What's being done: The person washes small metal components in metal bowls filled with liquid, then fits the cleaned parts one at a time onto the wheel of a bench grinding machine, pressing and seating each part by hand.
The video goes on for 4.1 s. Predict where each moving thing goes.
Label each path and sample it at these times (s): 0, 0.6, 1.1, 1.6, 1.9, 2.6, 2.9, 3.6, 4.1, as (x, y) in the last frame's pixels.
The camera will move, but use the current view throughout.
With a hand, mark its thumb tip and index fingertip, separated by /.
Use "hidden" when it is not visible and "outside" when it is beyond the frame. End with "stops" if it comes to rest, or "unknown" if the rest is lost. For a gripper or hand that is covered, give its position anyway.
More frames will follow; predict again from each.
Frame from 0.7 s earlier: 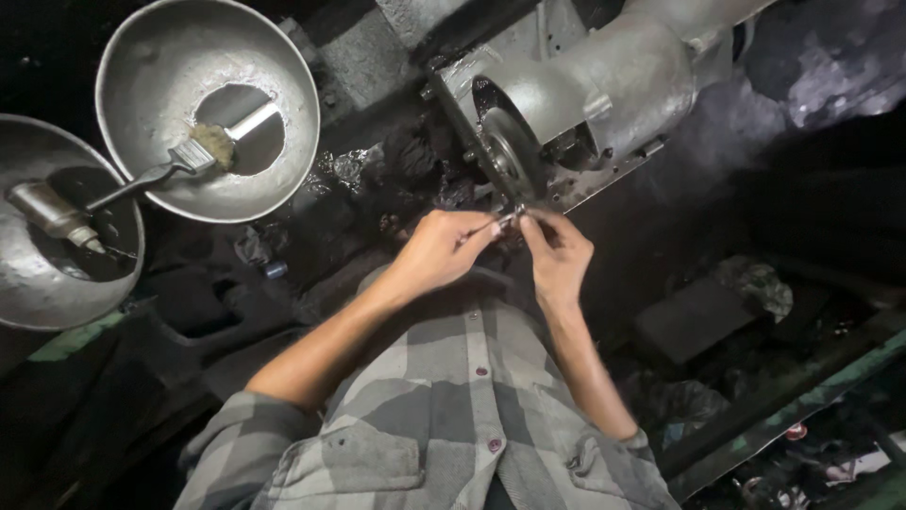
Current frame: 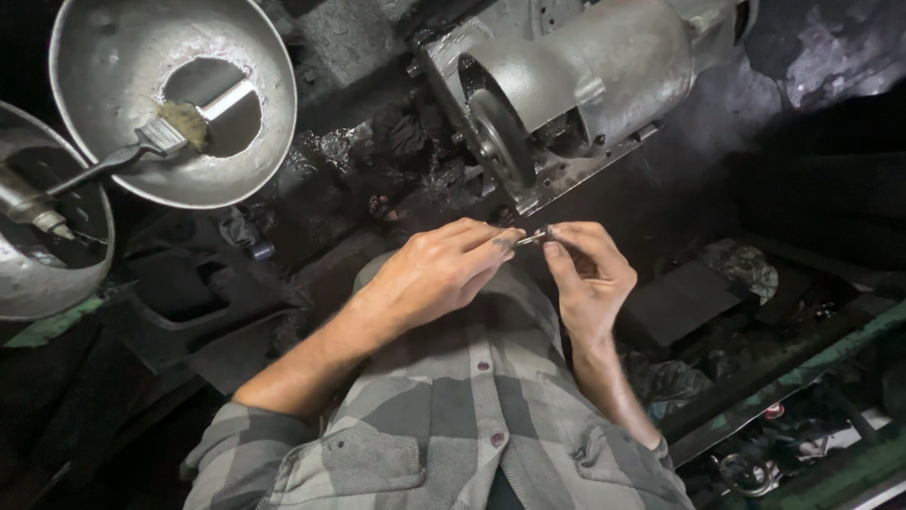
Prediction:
small shiny metal pin: (531, 238) (524, 189) (522, 191) (515, 188) (513, 187) (514, 198) (521, 186) (511, 190) (518, 192)
left hand: (505, 262)/(513, 243) (507, 180)/(533, 188) (505, 188)/(529, 188) (498, 183)/(521, 187) (496, 184)/(518, 188) (498, 195)/(517, 200) (503, 185)/(523, 189) (494, 191)/(516, 189) (499, 187)/(521, 198)
right hand: (550, 243)/(556, 230) (542, 176)/(545, 163) (538, 178)/(540, 167) (529, 178)/(529, 168) (527, 179)/(529, 169) (530, 191)/(533, 183) (536, 171)/(536, 163) (525, 179)/(525, 174) (532, 178)/(536, 170)

